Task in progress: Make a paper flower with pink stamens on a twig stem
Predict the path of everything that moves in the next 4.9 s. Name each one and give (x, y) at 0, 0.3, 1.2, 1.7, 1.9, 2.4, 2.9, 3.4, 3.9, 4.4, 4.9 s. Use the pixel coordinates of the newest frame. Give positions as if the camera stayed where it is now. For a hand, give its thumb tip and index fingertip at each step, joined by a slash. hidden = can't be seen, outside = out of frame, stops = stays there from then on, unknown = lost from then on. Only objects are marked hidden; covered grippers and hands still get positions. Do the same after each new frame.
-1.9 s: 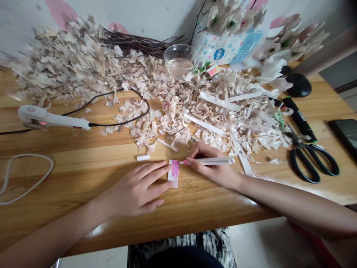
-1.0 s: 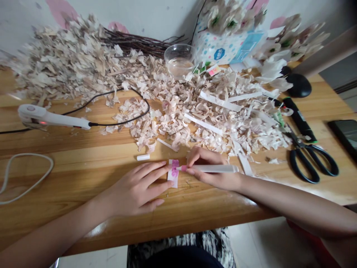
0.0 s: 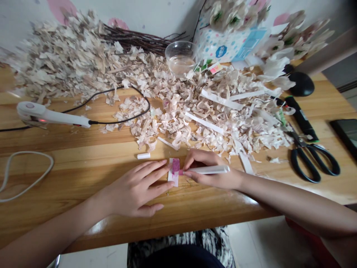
white marker with pink tip: (205, 170) (205, 171) (206, 173) (206, 171) (206, 173) (206, 172) (207, 170) (208, 170) (208, 164) (208, 162) (207, 169)
right hand: (185, 176)/(185, 175) (185, 178)/(186, 176) (185, 178)/(188, 178) (186, 175)/(188, 176) (186, 176)/(188, 178) (186, 174)/(189, 176) (187, 173)/(190, 175) (188, 170)/(191, 174) (189, 162)/(193, 168) (191, 158)/(194, 165) (188, 171)/(190, 174)

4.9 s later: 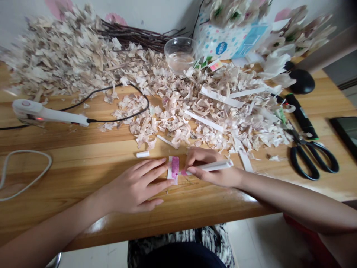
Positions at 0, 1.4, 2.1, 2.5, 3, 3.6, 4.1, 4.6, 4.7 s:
white marker with pink tip: (207, 167) (206, 167) (207, 163) (207, 162) (206, 162) (207, 160) (207, 162) (205, 169) (205, 169)
right hand: (187, 169)/(189, 172) (187, 168)/(190, 172) (188, 162)/(191, 167) (188, 161)/(191, 166) (188, 160)/(190, 166) (189, 157)/(192, 164) (189, 161)/(191, 166) (186, 174)/(189, 174) (186, 173)/(189, 174)

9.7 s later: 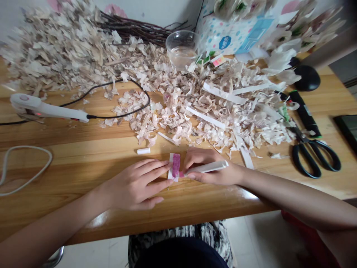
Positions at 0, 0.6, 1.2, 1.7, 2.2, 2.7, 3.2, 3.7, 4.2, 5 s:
right hand: (187, 178)/(184, 176) (187, 177)/(185, 176) (188, 176)/(187, 175) (187, 181)/(184, 178) (187, 181)/(184, 179) (187, 181)/(184, 180) (187, 183)/(184, 182) (187, 184)/(183, 182) stops

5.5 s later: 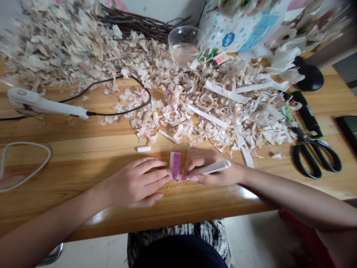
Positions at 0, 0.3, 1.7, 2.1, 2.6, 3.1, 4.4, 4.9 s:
white marker with pink tip: (206, 170) (206, 168) (206, 166) (206, 166) (206, 165) (206, 166) (208, 158) (206, 160)
right hand: (189, 181)/(186, 180) (188, 180)/(188, 180) (188, 178)/(188, 177) (189, 177)/(188, 176) (189, 176)/(190, 175) (189, 177)/(190, 177) (189, 163)/(189, 167) (190, 165)/(190, 168)

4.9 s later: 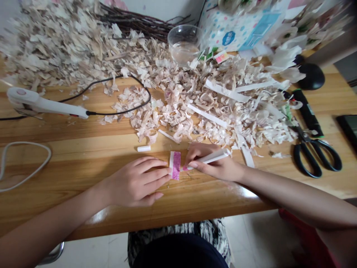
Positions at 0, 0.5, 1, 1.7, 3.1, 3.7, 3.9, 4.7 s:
white marker with pink tip: (206, 159) (207, 159) (207, 155) (208, 151) (210, 147) (207, 155) (202, 160) (204, 188)
small white marker cap: (144, 148) (144, 148) (144, 148) (144, 148) (144, 148) (145, 149) (156, 161) (162, 181)
left hand: (163, 191)/(172, 179) (162, 192)/(172, 179) (162, 192)/(172, 178) (162, 191)/(172, 179) (160, 186)/(170, 180) (147, 152)/(148, 149) (155, 163)/(157, 160) (166, 182)/(164, 185)
right hand: (190, 164)/(190, 167) (189, 163)/(190, 168) (189, 157)/(190, 163) (192, 150)/(189, 156) (195, 147)/(191, 149) (190, 160)/(187, 158) (191, 168)/(182, 163) (190, 194)/(178, 188)

